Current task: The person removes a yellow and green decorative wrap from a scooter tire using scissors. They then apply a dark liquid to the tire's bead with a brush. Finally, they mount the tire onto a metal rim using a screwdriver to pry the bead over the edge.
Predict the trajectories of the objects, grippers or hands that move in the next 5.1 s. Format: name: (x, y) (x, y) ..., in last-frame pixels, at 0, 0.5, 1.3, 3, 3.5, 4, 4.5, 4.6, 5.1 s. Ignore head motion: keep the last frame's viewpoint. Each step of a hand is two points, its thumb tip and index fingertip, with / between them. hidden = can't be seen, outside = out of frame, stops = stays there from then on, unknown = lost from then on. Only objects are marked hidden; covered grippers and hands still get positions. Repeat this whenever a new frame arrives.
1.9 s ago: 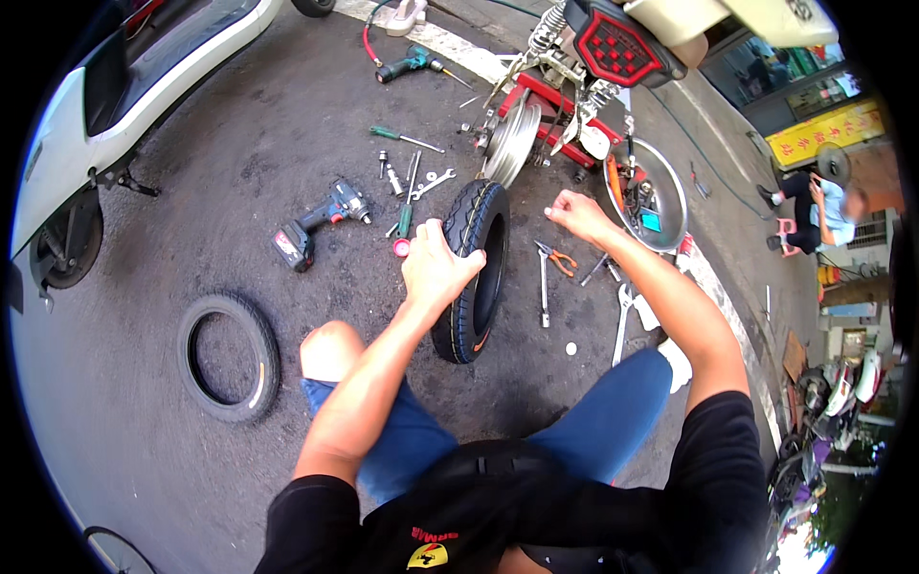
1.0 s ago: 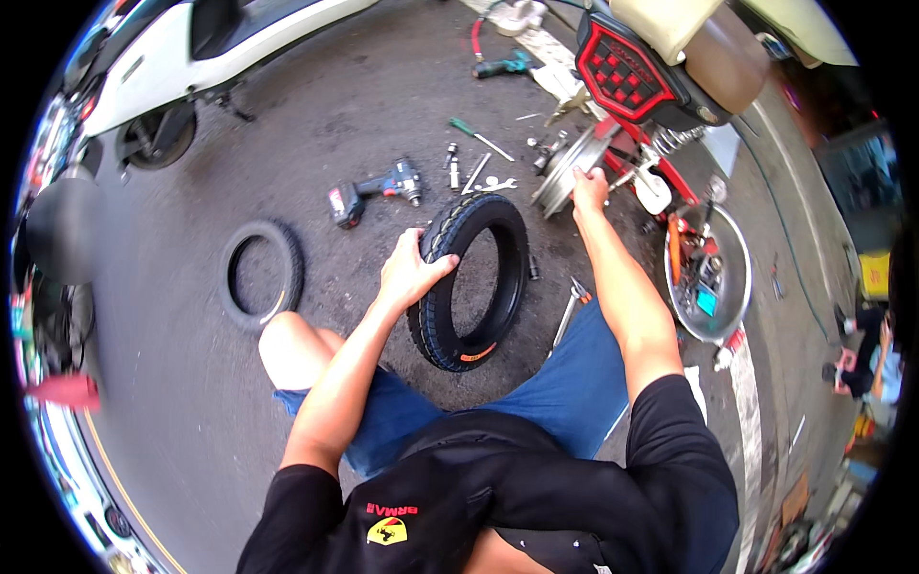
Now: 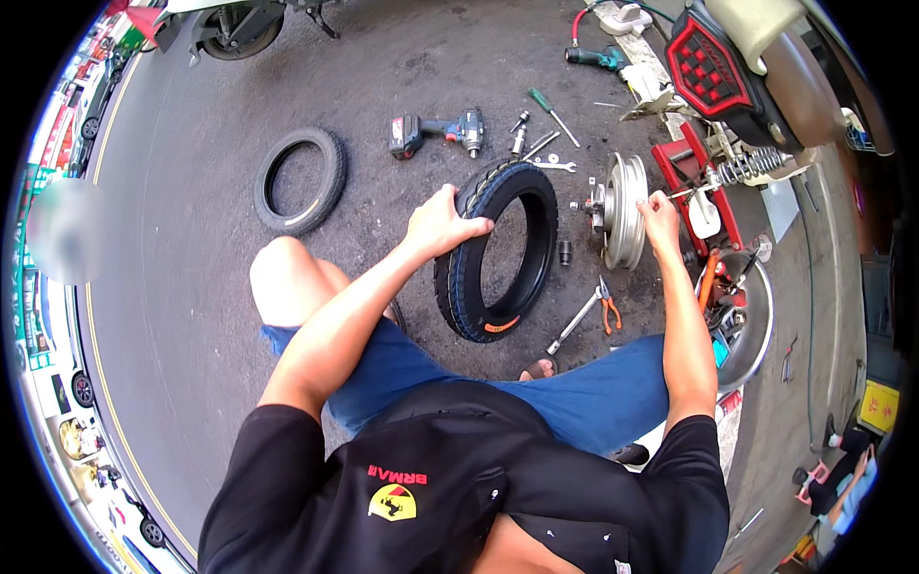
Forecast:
new black tire with orange label: (497, 251) (552, 228) (559, 197) (569, 178) (554, 154) (564, 138) (568, 123) (573, 130) (569, 136)
silver metal wheel rim: (622, 211) (640, 213) (631, 204) (614, 186) (601, 166) (594, 146) stops
left hand: (488, 226)/(452, 196) (547, 197)/(498, 168) (555, 161)/(505, 137) (577, 152)/(545, 136) (571, 145)/(540, 131) (578, 123)/(545, 119) (572, 103)/(559, 122) (566, 118)/(550, 127) (507, 162)/(503, 142)
right hand: (638, 199)/(650, 210) (642, 200)/(654, 203) (638, 203)/(651, 205) (631, 179)/(650, 191) (621, 152)/(640, 156) (611, 135)/(624, 141) (619, 128)/(631, 133) stops

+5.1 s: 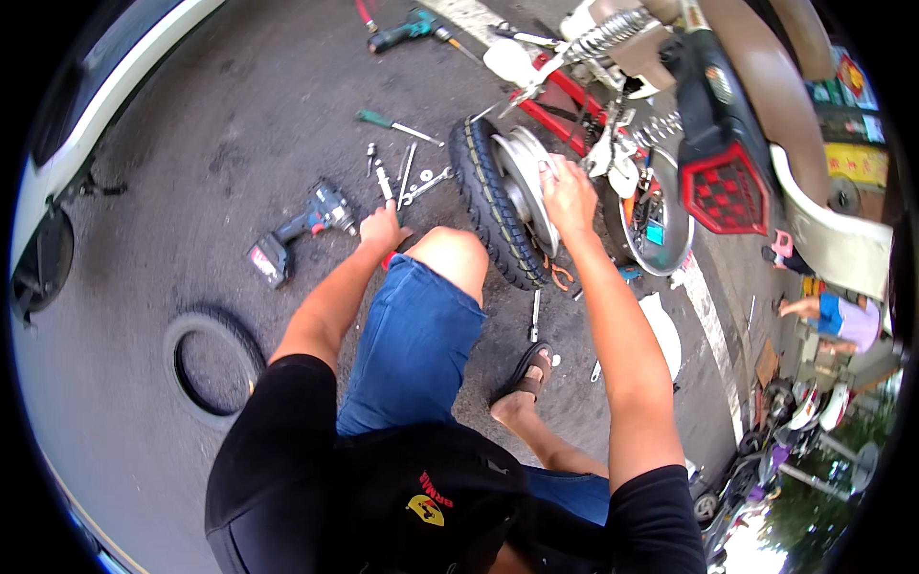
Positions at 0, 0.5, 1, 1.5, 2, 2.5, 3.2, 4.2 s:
new black tire with orange label: (497, 205) (524, 201) (578, 220) (620, 241) (589, 216) (583, 213) (578, 210) (569, 198)
silver metal wheel rim: (527, 191) (549, 176) (604, 186) (644, 224) (613, 212) (608, 205) (602, 201) (592, 194)
long green-handled screwdriver: (401, 197) (413, 169) (597, 169) (633, 174) (615, 291) (601, 267) (617, 252) (607, 236)
left hand: (411, 231)/(389, 208) (425, 223)/(423, 196) (630, 207)/(624, 197) (660, 201)/(649, 209) (597, 204)/(606, 180) (592, 202)/(600, 181) (578, 203)/(598, 188) (567, 198)/(591, 192)
right hand: (542, 167)/(552, 159) (578, 189)/(579, 176) (604, 220)/(628, 196) (652, 241)/(674, 229) (679, 315)/(669, 313) (672, 288)/(655, 289) (677, 249)/(668, 252) (663, 240)/(666, 236)

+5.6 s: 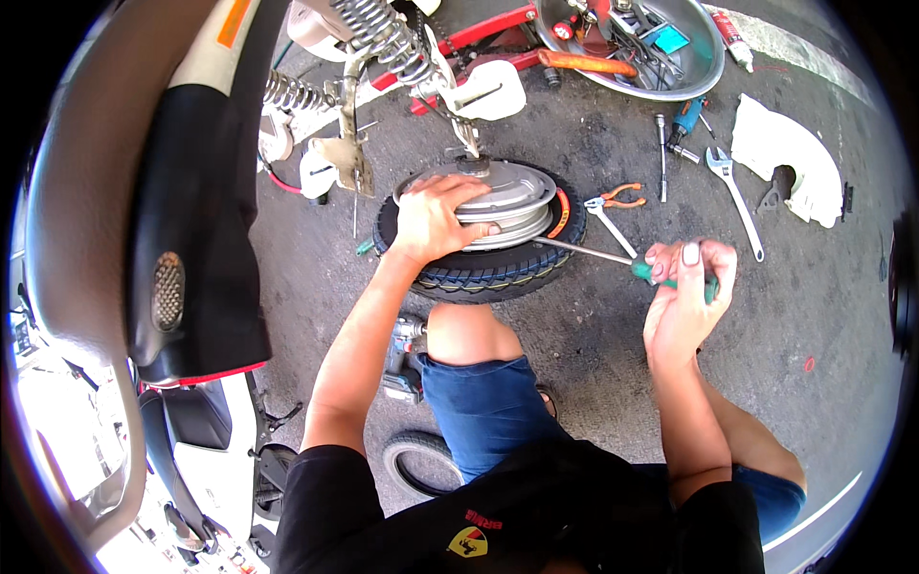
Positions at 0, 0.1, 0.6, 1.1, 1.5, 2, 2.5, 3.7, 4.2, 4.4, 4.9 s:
new black tire with orange label: (480, 237) (479, 233) (479, 233) (472, 236) (461, 258) (450, 264) (441, 272) (412, 301) (418, 298) (423, 296) (451, 273)
silver metal wheel rim: (481, 204) (479, 205) (482, 201) (479, 205) (471, 224) (454, 231) (445, 241) (402, 274) (415, 276) (421, 275) (451, 255)
long green-handled screwdriver: (620, 260) (622, 250) (601, 247) (380, 168) (345, 266) (384, 477) (316, 478) (510, 260) (586, 280) (611, 327) (611, 327)
left hand: (491, 225)/(482, 189) (490, 227)/(481, 190) (492, 220)/(480, 185) (484, 224)/(484, 185) (451, 247)/(447, 206) (442, 239)/(435, 218) (440, 244)/(421, 233) (405, 272)/(400, 278) (394, 252)/(393, 256) (405, 245)/(402, 252) (426, 206)/(422, 219)
right hand: (690, 250)/(698, 256) (685, 214)/(691, 227) (654, 203)/(660, 208) (362, 180)/(376, 159) (343, 275)/(348, 248) (536, 312)/(536, 294) (453, 320)/(454, 327) (599, 170)/(597, 187) (613, 243)/(637, 238) (589, 271)/(604, 231) (501, 310)/(483, 234)

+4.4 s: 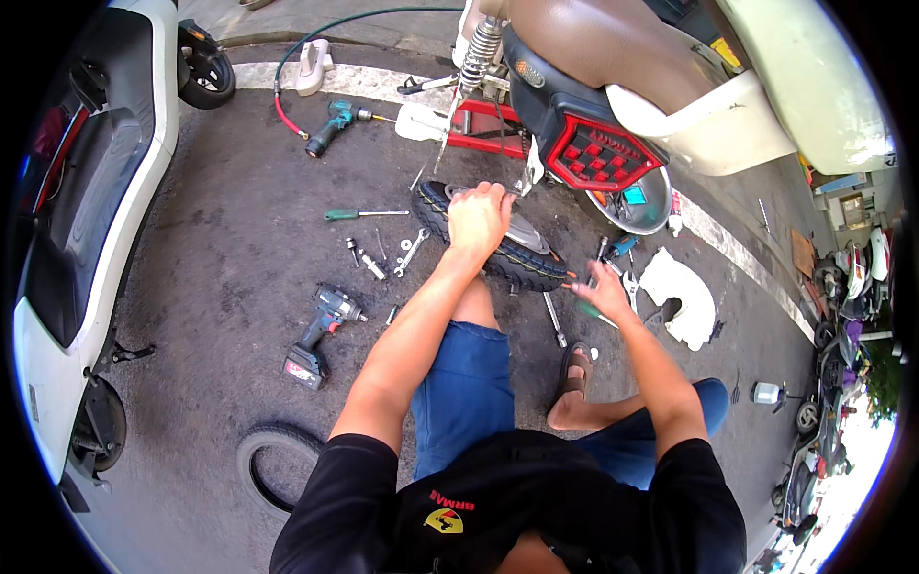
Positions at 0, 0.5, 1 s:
new black tire with orange label: (490, 241) (529, 232) (592, 224)
silver metal wheel rim: (503, 224) (537, 220) (595, 210)
left hand: (512, 195)/(498, 200) (549, 180)/(534, 186) (541, 152)/(527, 165)
right hand: (574, 287)/(588, 266) (545, 275)/(559, 219) (577, 259)/(577, 206)

